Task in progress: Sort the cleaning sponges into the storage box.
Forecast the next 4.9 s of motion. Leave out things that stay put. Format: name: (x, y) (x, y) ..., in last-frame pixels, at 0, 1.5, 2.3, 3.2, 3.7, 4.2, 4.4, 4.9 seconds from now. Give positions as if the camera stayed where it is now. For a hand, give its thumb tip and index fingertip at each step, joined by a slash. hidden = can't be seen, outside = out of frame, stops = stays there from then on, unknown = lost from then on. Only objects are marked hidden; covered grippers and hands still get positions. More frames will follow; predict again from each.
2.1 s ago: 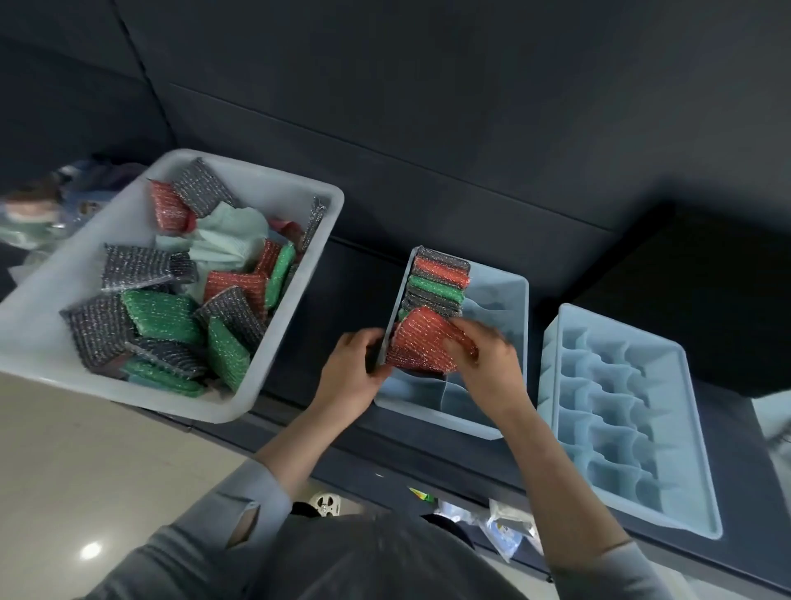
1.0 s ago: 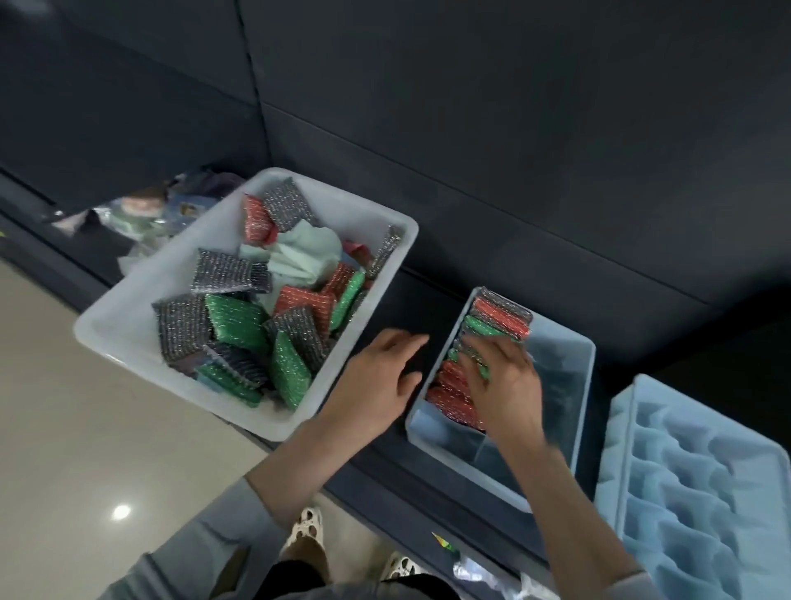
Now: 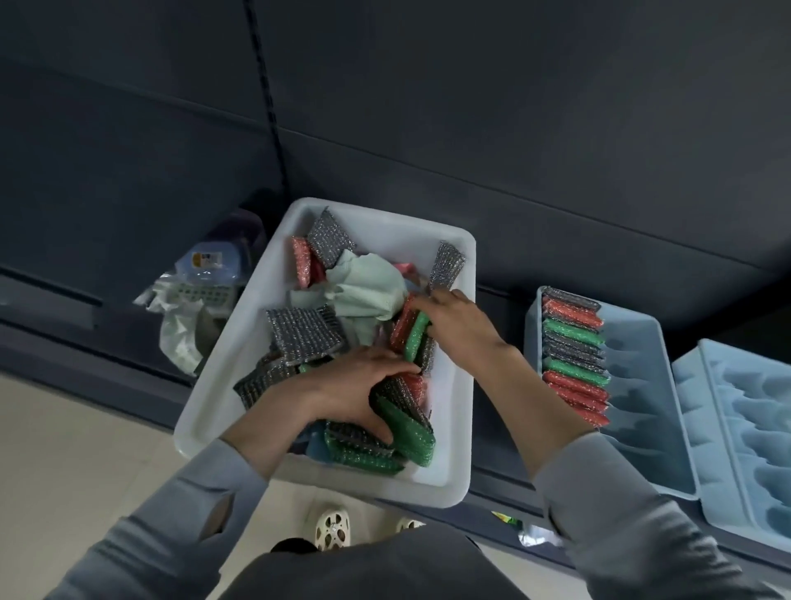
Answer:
green scouring sponge: (408, 430) (547, 325) (562, 421) (562, 415) stops
gray scouring sponge: (402, 393) (500, 312) (579, 340) (576, 429) (553, 425) stops
green scouring sponge: (417, 335) (466, 287) (543, 346) (549, 327) (561, 356) (607, 381) (578, 432) (543, 424)
gray scouring sponge: hidden hidden (601, 425) (571, 393) (582, 426) (573, 381) (557, 365) (568, 372)
red scouring sponge: (415, 390) (462, 365) (579, 430) (554, 403) (560, 434) (567, 423) (553, 407) (558, 416)
left hand: (393, 438)/(418, 363) (489, 317)/(470, 300) (579, 364)/(554, 345) (545, 347)/(508, 315) (562, 377)/(527, 355) (540, 379)/(537, 347) (526, 367)/(501, 319) (530, 375)/(518, 334)
right hand: (444, 327)/(413, 301) (559, 327)/(551, 326) (580, 427)/(575, 407) (604, 438)/(605, 421) (568, 433)/(567, 415) (622, 395)/(629, 399) (600, 436)/(591, 409) (563, 431)/(552, 417)

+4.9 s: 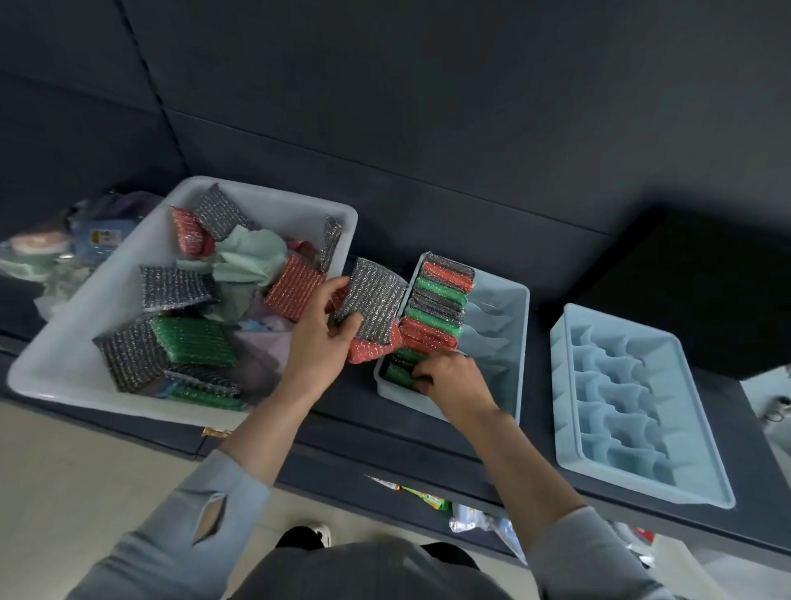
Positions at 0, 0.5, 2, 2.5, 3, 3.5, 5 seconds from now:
green scouring sponge: (400, 374) (418, 384) stops
gray scouring sponge: (371, 301) (446, 320) (486, 276) stops
red scouring sponge: (374, 346) (435, 363) (507, 283) (489, 294) (481, 295) (496, 292) (496, 292)
gray scouring sponge: (201, 379) (201, 379) (201, 379) (201, 379) (201, 379) (201, 379) (216, 351)
green scouring sponge: (205, 397) (205, 397) (205, 397) (205, 397) (205, 397) (205, 397) (191, 387)
gray scouring sponge: (178, 288) (178, 288) (178, 288) (178, 288) (178, 288) (178, 288) (185, 312)
left hand: (360, 315)/(351, 279) (435, 348)/(428, 305) (461, 301)/(470, 267) (468, 307)/(465, 281) (467, 305)/(466, 275) (386, 312)/(395, 287) (145, 330)/(142, 309)
right hand: (416, 379)/(412, 368) (455, 319)/(454, 316) (521, 288)/(520, 289) (525, 320)/(510, 298) (511, 317)/(497, 288) (473, 303)/(463, 283) (194, 378)/(218, 311)

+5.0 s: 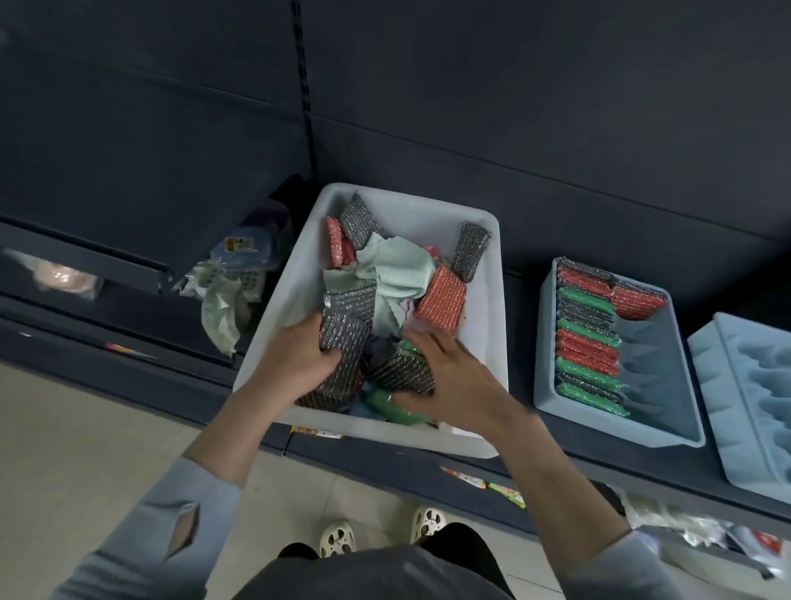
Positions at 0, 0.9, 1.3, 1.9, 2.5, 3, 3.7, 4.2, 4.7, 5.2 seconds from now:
green scouring sponge: hidden (447, 291) (474, 239) (448, 288) (693, 277) (627, 300) (617, 304) hidden hidden hidden
gray scouring sponge: (398, 366) (429, 296) (444, 260) (506, 263) (563, 266) (580, 263) (577, 265) (598, 274) (673, 275) (613, 314)
green scouring sponge: (395, 406) (424, 318) (438, 274) (414, 288) (548, 265) (578, 268) (573, 263) (592, 263) (642, 279) (618, 274)
gray scouring sponge: hidden hidden hidden hidden hidden hidden hidden hidden (607, 248) (575, 246)
gray scouring sponge: (346, 324) (385, 324) (388, 281) (413, 337) (511, 314) (533, 314) (531, 319) (546, 321) (555, 325) (532, 324)
left hand: (336, 346)/(325, 325) (387, 330)/(347, 290) (398, 281)/(360, 240) (443, 302)/(426, 268) (599, 260)/(525, 238) (589, 269)/(579, 249) (598, 260)/(561, 245) (628, 265)/(566, 248) (616, 270)/(591, 258) (596, 263)/(553, 254)
right hand: (396, 397)/(406, 327) (469, 287)/(501, 255) (486, 252)/(493, 261) (464, 288)/(470, 290) (714, 285)/(731, 288) (683, 330)/(668, 315) (661, 322)/(647, 312) (661, 258)/(650, 262) (703, 269)/(691, 284) (662, 353)/(652, 328)

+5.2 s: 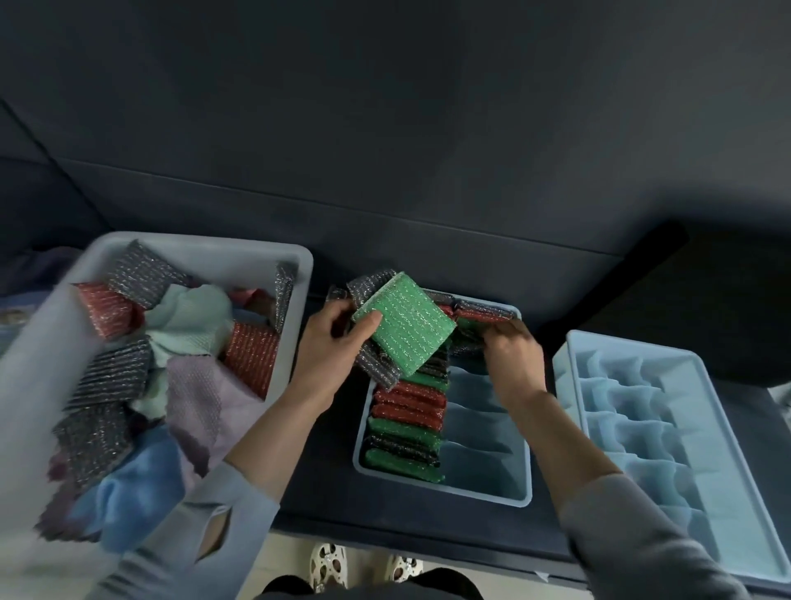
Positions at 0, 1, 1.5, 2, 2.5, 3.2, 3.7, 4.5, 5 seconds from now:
green scouring sponge: (404, 323) (498, 335) (471, 333) (471, 348) (479, 342) stops
gray scouring sponge: (368, 288) (388, 321) (382, 322) (394, 326) (402, 330) (483, 351) (473, 354) hidden hidden
gray scouring sponge: (378, 365) (396, 372) (390, 375) (397, 380) (403, 388) (405, 354) (403, 351) (475, 342) (469, 364)
red scouring sponge: hidden hidden hidden hidden hidden (362, 329) (363, 330) (418, 340) (403, 350)
gray scouring sponge: hidden hidden hidden hidden hidden hidden hidden (377, 303) (357, 336)
left hand: (383, 311)/(356, 297) (389, 325)/(376, 320) (377, 331)/(369, 319) (387, 334)/(372, 318) (397, 341)/(377, 323) (398, 348)/(389, 309) (397, 347)/(386, 305) (400, 340)/(407, 311) (382, 349)/(372, 303)
right hand: (509, 387)/(495, 361) (516, 348)/(509, 325) (488, 331)/(484, 315) (496, 365)/(487, 338) (472, 328)/(472, 325) (512, 359)/(503, 347) (501, 376)/(491, 363) (490, 349)/(497, 336) (487, 372)/(483, 358)

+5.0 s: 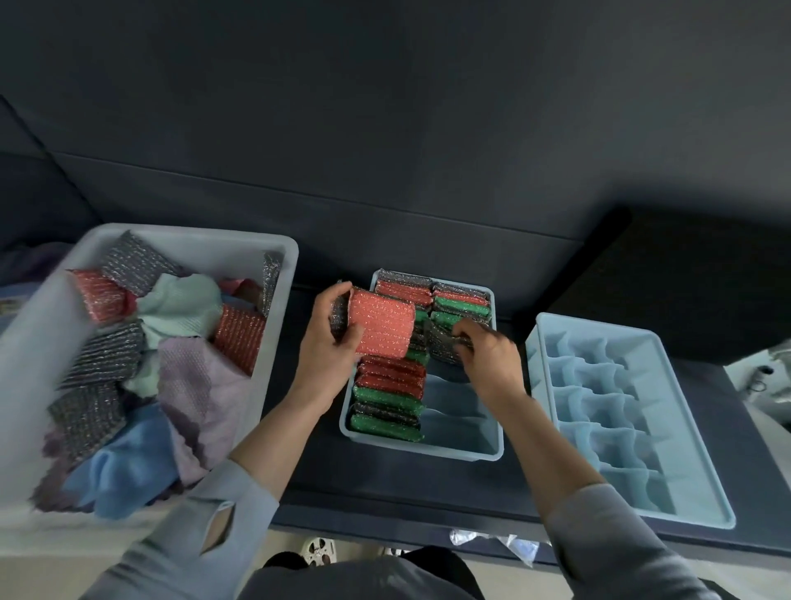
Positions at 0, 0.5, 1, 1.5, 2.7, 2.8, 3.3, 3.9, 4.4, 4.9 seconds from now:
red scouring sponge: (381, 324) (398, 330) (465, 349) (444, 357) (449, 350) stops
gray scouring sponge: (339, 314) (357, 318) (362, 311) (373, 321) (438, 366) (436, 366) (464, 368) stops
red scouring sponge: (240, 336) (240, 336) (240, 336) (240, 336) (240, 336) (240, 336) (240, 336) (216, 329) (234, 286) (220, 267)
gray scouring sponge: (271, 280) (271, 280) (271, 280) (271, 280) (271, 280) (271, 280) (271, 280) (271, 280) (265, 264) (259, 247)
gray scouring sponge: (137, 264) (137, 264) (137, 264) (137, 264) (137, 264) (137, 264) (137, 264) (137, 264) (147, 264) (155, 254)
left hand: (362, 325)/(352, 281) (381, 328)/(372, 284) (349, 325)/(344, 280) (356, 328)/(353, 303) (413, 397)/(406, 351) (413, 399)/(407, 353) (253, 359)/(261, 328) (105, 373)/(121, 333) (127, 274)/(117, 240) (141, 276)/(124, 232)
right hand: (461, 349)/(457, 336) (420, 324)/(428, 301) (485, 351)/(484, 341) (454, 354)/(458, 341) (456, 381)/(445, 365) (459, 383)/(447, 372) (364, 324)/(356, 312) (231, 336)/(229, 293) (253, 268)/(258, 259) (226, 260)/(248, 242)

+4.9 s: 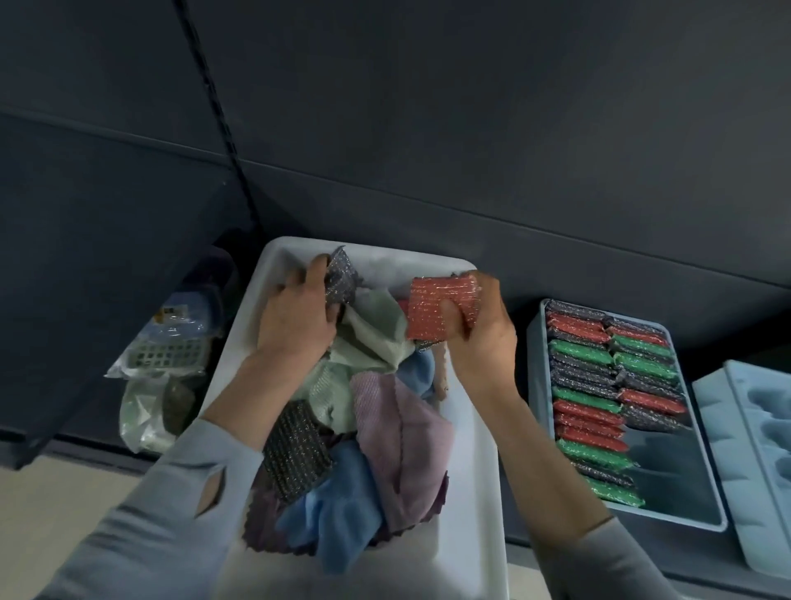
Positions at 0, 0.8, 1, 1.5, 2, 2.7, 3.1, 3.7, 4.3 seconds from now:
gray scouring sponge: (297, 450) (297, 450) (296, 461) (406, 381) (691, 375) (651, 426) (633, 423) (720, 455) hidden
red scouring sponge: (441, 307) (331, 369) (278, 373) (304, 362) (504, 357) (603, 375) (622, 378) (677, 404) (628, 438)
gray scouring sponge: (470, 282) (285, 343) (239, 342) (253, 339) (444, 332) (544, 358) (563, 355) (627, 392) (592, 364)
gray scouring sponge: (340, 277) (319, 409) (216, 326) (244, 312) (479, 401) (578, 419) (593, 421) (639, 445) (592, 411)
red scouring sponge: hidden (318, 450) (259, 452) (289, 443) (495, 442) (604, 455) (618, 457) (660, 493) (614, 448)
left hand: (335, 303)/(320, 254) (340, 377)/(295, 342) (276, 380)/(219, 338) (300, 373)/(248, 328) (492, 366)/(457, 342) (621, 382)/(546, 353) (653, 385)/(546, 335) (685, 427)/(635, 364) (593, 388)/(565, 341)
right hand: (447, 299)/(467, 279) (374, 356)/(375, 355) (328, 431)/(337, 421) (407, 396)/(420, 398) (692, 391)/(695, 388) (681, 430)/(662, 414) (671, 442)/(665, 430) (695, 409)/(692, 397) (674, 466)/(658, 452)

